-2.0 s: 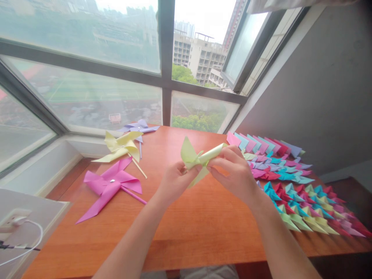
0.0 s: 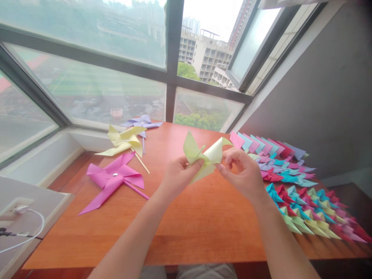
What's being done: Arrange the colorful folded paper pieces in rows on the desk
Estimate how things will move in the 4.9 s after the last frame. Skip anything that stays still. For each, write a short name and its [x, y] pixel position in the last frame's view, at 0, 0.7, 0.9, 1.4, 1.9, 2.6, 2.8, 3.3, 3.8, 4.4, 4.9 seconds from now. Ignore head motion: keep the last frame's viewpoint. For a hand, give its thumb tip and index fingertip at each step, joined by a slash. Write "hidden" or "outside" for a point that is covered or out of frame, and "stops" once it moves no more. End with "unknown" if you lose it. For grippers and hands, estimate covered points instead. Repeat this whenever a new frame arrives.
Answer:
light green paper pinwheel: [203, 157] [204, 157] [203, 157] [203, 157] [209, 158] stops
left hand: [205, 162]/[203, 165] [206, 164]/[205, 166] [205, 163]/[204, 165] [206, 163]/[205, 169] [206, 165]/[206, 169] [208, 164]/[206, 172] [207, 165]/[204, 173] [207, 166]/[207, 173] stops
right hand: [219, 166]/[228, 168] [215, 167]/[226, 166] [213, 167]/[224, 166] [210, 166]/[220, 166] [219, 164]/[230, 165] [216, 164]/[227, 166] [218, 165]/[229, 167] [218, 167]/[230, 168] [218, 167]/[231, 168] [217, 168]/[229, 169] [216, 166]/[225, 168]

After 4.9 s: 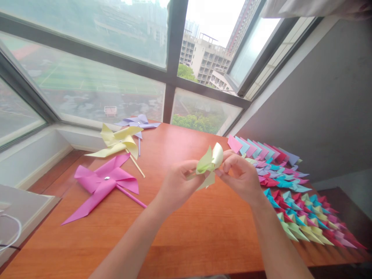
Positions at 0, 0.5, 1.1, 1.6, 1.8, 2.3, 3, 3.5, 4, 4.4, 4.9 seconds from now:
light green paper pinwheel: [209, 164] [211, 164] [205, 170] [205, 172] [208, 172] [208, 170] [209, 169] [218, 176] [222, 172] [221, 175] [221, 175]
left hand: [210, 172]/[208, 180] [208, 173]/[209, 180] [200, 170]/[203, 179] [198, 174]/[199, 180] [201, 174]/[201, 184] [204, 172]/[202, 186] [204, 172]/[204, 186] [207, 169]/[210, 180] [207, 187]/[220, 178] [213, 181]/[216, 186] [213, 180]/[214, 183]
right hand: [217, 171]/[226, 174] [218, 173]/[230, 177] [216, 175]/[228, 182] [214, 178]/[225, 183] [214, 179]/[226, 181] [215, 179]/[227, 179] [214, 177]/[227, 178] [227, 177]/[241, 179] [228, 178]/[244, 184] [223, 182]/[239, 187] [224, 181]/[239, 187]

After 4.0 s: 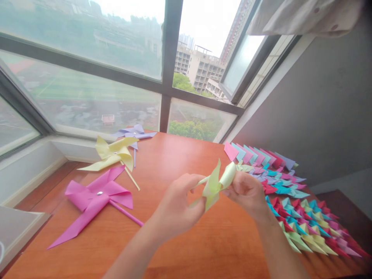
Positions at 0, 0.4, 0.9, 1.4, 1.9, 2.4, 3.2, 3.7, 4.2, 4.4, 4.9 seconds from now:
light green paper pinwheel: [218, 184] [217, 187] [217, 186] [215, 187] [213, 185] [211, 181] [216, 191] [217, 201] [220, 203] stops
left hand: [203, 200]/[216, 191] [209, 193]/[212, 198] [209, 191]/[210, 195] [208, 194]/[215, 192] [208, 194]/[219, 187] [207, 189]/[211, 194] [198, 177]/[209, 179] [208, 186]/[214, 185] [213, 194]/[219, 195] stops
right hand: [223, 189]/[240, 195] [219, 193]/[236, 198] [220, 192]/[235, 198] [218, 193]/[229, 194] [217, 187]/[227, 191] [217, 182]/[225, 176] [227, 195]/[223, 197] [222, 202]/[223, 204] [232, 204]/[228, 203] [232, 205]/[229, 202] [229, 205]/[228, 203]

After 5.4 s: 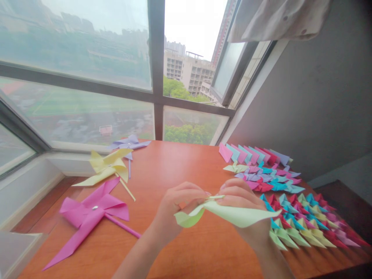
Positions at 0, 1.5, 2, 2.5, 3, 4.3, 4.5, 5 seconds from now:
light green paper pinwheel: [210, 207] [205, 166] [190, 158] [210, 152] [217, 151] stops
pink paper pinwheel: [95, 208] [95, 208] [95, 208] [95, 208] [95, 208] [95, 208] [91, 220] [136, 193]
left hand: [204, 203]/[211, 201] [199, 199]/[200, 197] [200, 189]/[197, 186] [201, 197]/[199, 191] [202, 201]/[202, 198] [118, 258]/[122, 251] [126, 262]/[130, 253] [165, 243]/[165, 240]
right hand: [218, 207]/[218, 206] [235, 165]/[228, 165] [197, 205]/[195, 207] [214, 185]/[212, 187] [218, 171]/[216, 168] [135, 246]/[137, 237] [139, 250]/[139, 247] [183, 246]/[181, 250]

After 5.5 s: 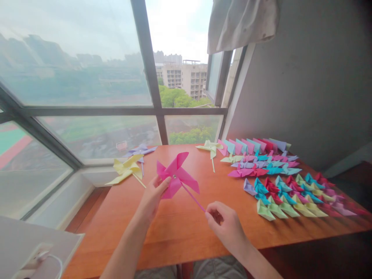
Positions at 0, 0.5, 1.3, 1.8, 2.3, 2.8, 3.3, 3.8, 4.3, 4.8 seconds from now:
pink paper pinwheel: [174, 177] [179, 176] [196, 167] [212, 156] stops
yellow paper pinwheel: [127, 169] [127, 169] [127, 169] [127, 169] [127, 169] [127, 169] [127, 168] [126, 162] [172, 153] [191, 159]
left hand: [171, 178]/[172, 175] [183, 177]/[181, 175] [199, 167]/[197, 167] [203, 164]/[201, 166] [199, 167]/[198, 168] [179, 173]/[178, 175] [140, 179]/[136, 185] [137, 179]/[133, 184] [177, 180]/[176, 187] [198, 185]/[193, 195]
right hand: [209, 214]/[208, 219] [211, 216]/[211, 220] [212, 205]/[210, 208] [220, 183]/[218, 186] [217, 181]/[218, 183] [216, 182]/[216, 185] [200, 194]/[201, 199] [200, 197]/[200, 202] [186, 198]/[182, 196] [202, 205]/[197, 208]

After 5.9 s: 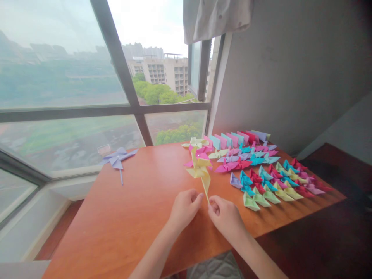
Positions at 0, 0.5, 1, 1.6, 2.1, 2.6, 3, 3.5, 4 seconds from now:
lavender paper pinwheel: [119, 157] [119, 157] [119, 157] [119, 157] [120, 155] [122, 153] [158, 146] [187, 154] [192, 153]
left hand: [202, 195]/[198, 207] [201, 195]/[198, 207] [201, 196]/[196, 207] [125, 177]/[123, 181] unknown
right hand: [211, 205]/[208, 206] [215, 202]/[213, 204] [213, 204]/[212, 206] [213, 201]/[211, 198] [214, 202]/[211, 201] [212, 203]/[209, 204] [196, 196]/[192, 197] [190, 187]/[187, 192] [197, 183]/[195, 187]

